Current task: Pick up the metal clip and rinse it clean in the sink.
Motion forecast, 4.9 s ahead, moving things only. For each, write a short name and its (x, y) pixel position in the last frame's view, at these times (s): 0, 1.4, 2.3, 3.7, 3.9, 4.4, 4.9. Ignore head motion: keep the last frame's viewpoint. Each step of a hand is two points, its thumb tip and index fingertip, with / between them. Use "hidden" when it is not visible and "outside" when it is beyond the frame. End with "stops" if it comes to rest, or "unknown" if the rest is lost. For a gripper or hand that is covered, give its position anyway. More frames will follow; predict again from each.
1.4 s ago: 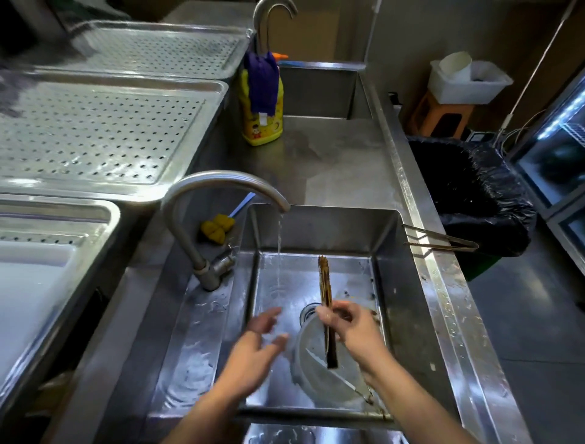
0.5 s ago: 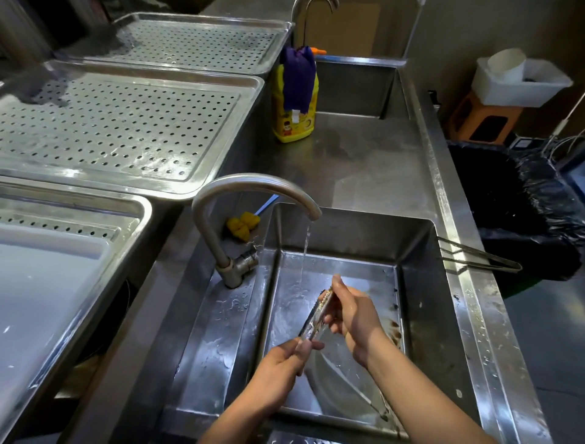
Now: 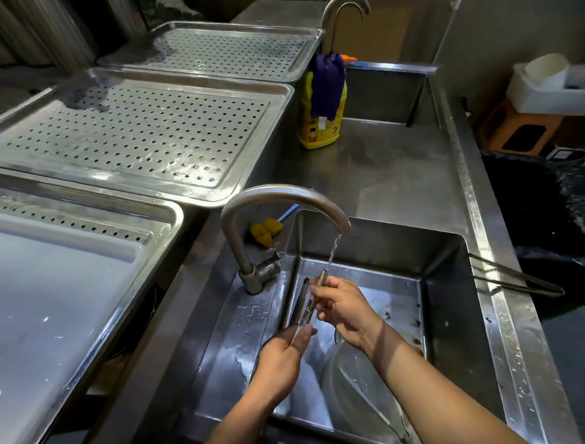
metal tongs: (307, 305) (312, 290) (312, 284) (305, 287) (308, 292) (305, 293) (303, 289)
left hand: (310, 327)/(316, 330) (320, 302)/(320, 307) (314, 303)/(319, 309) (294, 310)/(296, 309) (293, 315)/(295, 314) stops
right hand: (312, 287)/(310, 287) (323, 263)/(321, 265) (318, 272)/(316, 267) (317, 276)/(315, 267) (323, 279)/(319, 269) (321, 276)/(313, 274) (323, 269)/(316, 270)

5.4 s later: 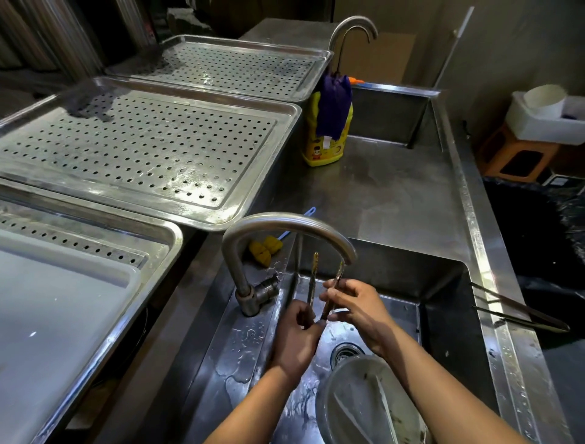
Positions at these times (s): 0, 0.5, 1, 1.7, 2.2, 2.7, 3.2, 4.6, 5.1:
metal tongs: (320, 295) (326, 290) (342, 302) (331, 318) (312, 314) (310, 313) (314, 312) (300, 324) (318, 336)
left hand: (321, 324)/(309, 324) (322, 303)/(325, 313) (336, 308)/(343, 314) (323, 347)/(321, 360) (302, 340)/(306, 356) (298, 339)/(306, 349) (302, 332)/(307, 339) (288, 332)/(298, 334) (314, 334)/(328, 344)
right hand: (329, 292)/(325, 287) (329, 283)/(331, 287) (341, 326)/(330, 314) (343, 301)/(334, 301) (332, 296)/(327, 305) (324, 297)/(322, 306) (335, 290)/(331, 302) (329, 298)/(320, 303) (326, 316)/(324, 302)

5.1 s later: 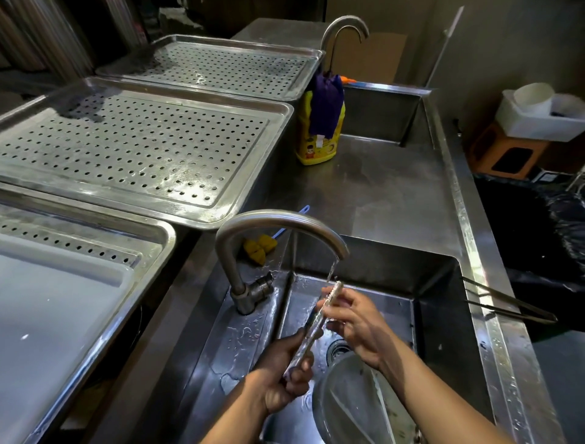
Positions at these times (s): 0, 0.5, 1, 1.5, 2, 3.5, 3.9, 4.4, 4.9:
metal tongs: (313, 331) (311, 326) (319, 311) (323, 299) (335, 307) (311, 293) (329, 315) (317, 279) (342, 288)
left hand: (308, 330)/(322, 340) (313, 313)/(323, 333) (310, 299)/(328, 321) (312, 273)/(345, 298) (335, 286)/(346, 286) (296, 279)/(300, 278) (309, 272)/(317, 280) (305, 270)/(319, 268) (332, 299)/(347, 305)
right hand: (320, 311)/(318, 298) (314, 288)/(315, 299) (316, 287)/(317, 287) (319, 292)/(320, 299) (333, 325)/(325, 289) (295, 305)/(300, 287) (333, 284)/(317, 299) (322, 258)/(307, 259) (339, 279)/(335, 279)

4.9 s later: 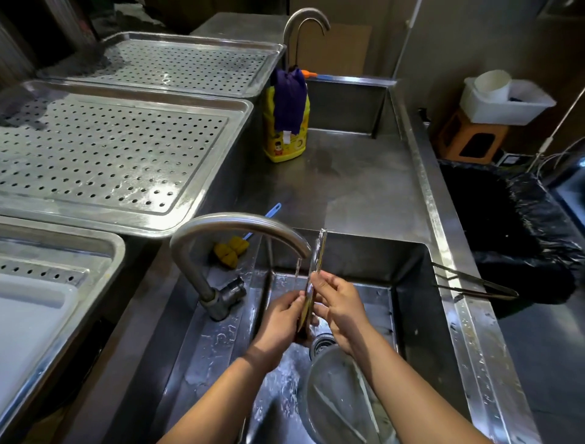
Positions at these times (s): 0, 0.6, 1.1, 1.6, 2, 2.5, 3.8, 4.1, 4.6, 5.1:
metal tongs: (311, 286) (293, 298) (308, 318) (350, 406) (347, 409) stops
metal tongs: (474, 283) (474, 283) (474, 283) (474, 283) (474, 283) (474, 283) (417, 290) (386, 323) (343, 343) (292, 367)
left hand: (304, 297)/(318, 302) (251, 350)/(257, 339) (236, 368)/(230, 335) (234, 363)/(231, 332) (233, 361)/(230, 330) (240, 366)/(229, 331) (241, 360)/(228, 333) (244, 365)/(230, 335) (350, 386)/(347, 351) (288, 394)/(282, 368)
right hand: (308, 276)/(305, 276) (284, 278)/(284, 284) (297, 306)/(303, 314) (331, 394)/(350, 397) (332, 404)/(348, 399) (377, 358)/(379, 347) (409, 303)/(425, 290) (368, 321)/(380, 324) (327, 355)/(338, 353) (299, 333)/(293, 336)

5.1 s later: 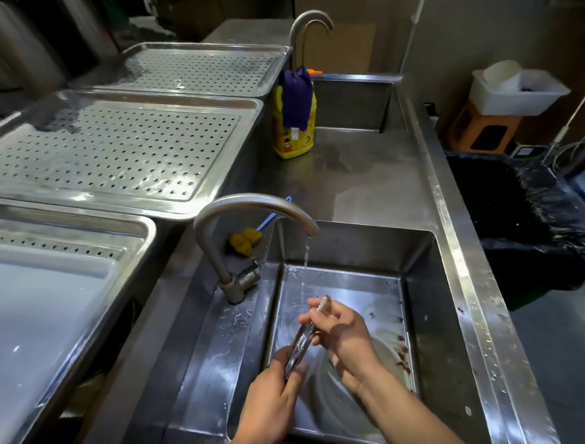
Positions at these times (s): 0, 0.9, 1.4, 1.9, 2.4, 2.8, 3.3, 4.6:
metal tongs: (305, 339) (286, 293) (289, 296) (283, 294) (285, 295) (284, 295) (281, 297) (292, 316)
left hand: (302, 362)/(296, 341) (291, 304)/(285, 315) (292, 322)/(280, 330) (290, 313)/(278, 321) (292, 318)/(281, 324) (288, 321)/(275, 326) (285, 320)/(277, 326) (293, 340)/(288, 342)
right hand: (311, 308)/(306, 311) (297, 270)/(293, 265) (304, 263)/(297, 267) (293, 270)/(288, 265) (296, 268)/(292, 267) (295, 262)/(292, 274) (291, 269)/(285, 268) (311, 274)/(305, 290)

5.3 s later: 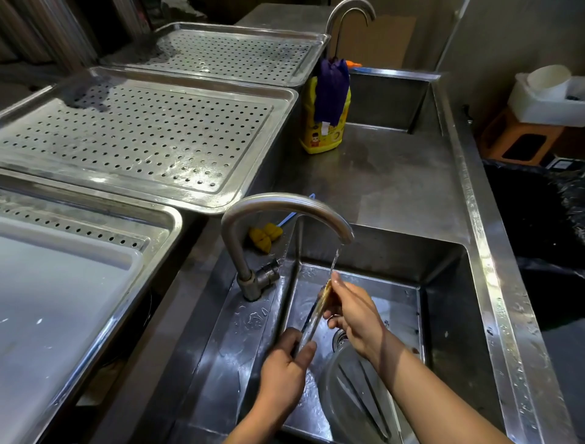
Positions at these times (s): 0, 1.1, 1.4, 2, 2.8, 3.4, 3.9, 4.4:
metal tongs: (314, 319) (316, 311) (312, 307) (317, 299) (322, 296) (336, 280) (331, 293) (351, 284)
left hand: (314, 344)/(310, 349) (313, 331)/(310, 342) (308, 331)/(303, 342) (321, 313)/(318, 317) (312, 313)/(329, 310) (322, 277)/(328, 295) (339, 298)/(346, 300) (348, 293)/(353, 288)
right hand: (325, 281)/(321, 296) (321, 291)/(318, 294) (313, 293)/(313, 294) (310, 290)/(316, 293) (323, 275)/(320, 278) (331, 266)/(326, 273) (333, 297)/(328, 291) (359, 301)/(350, 301)

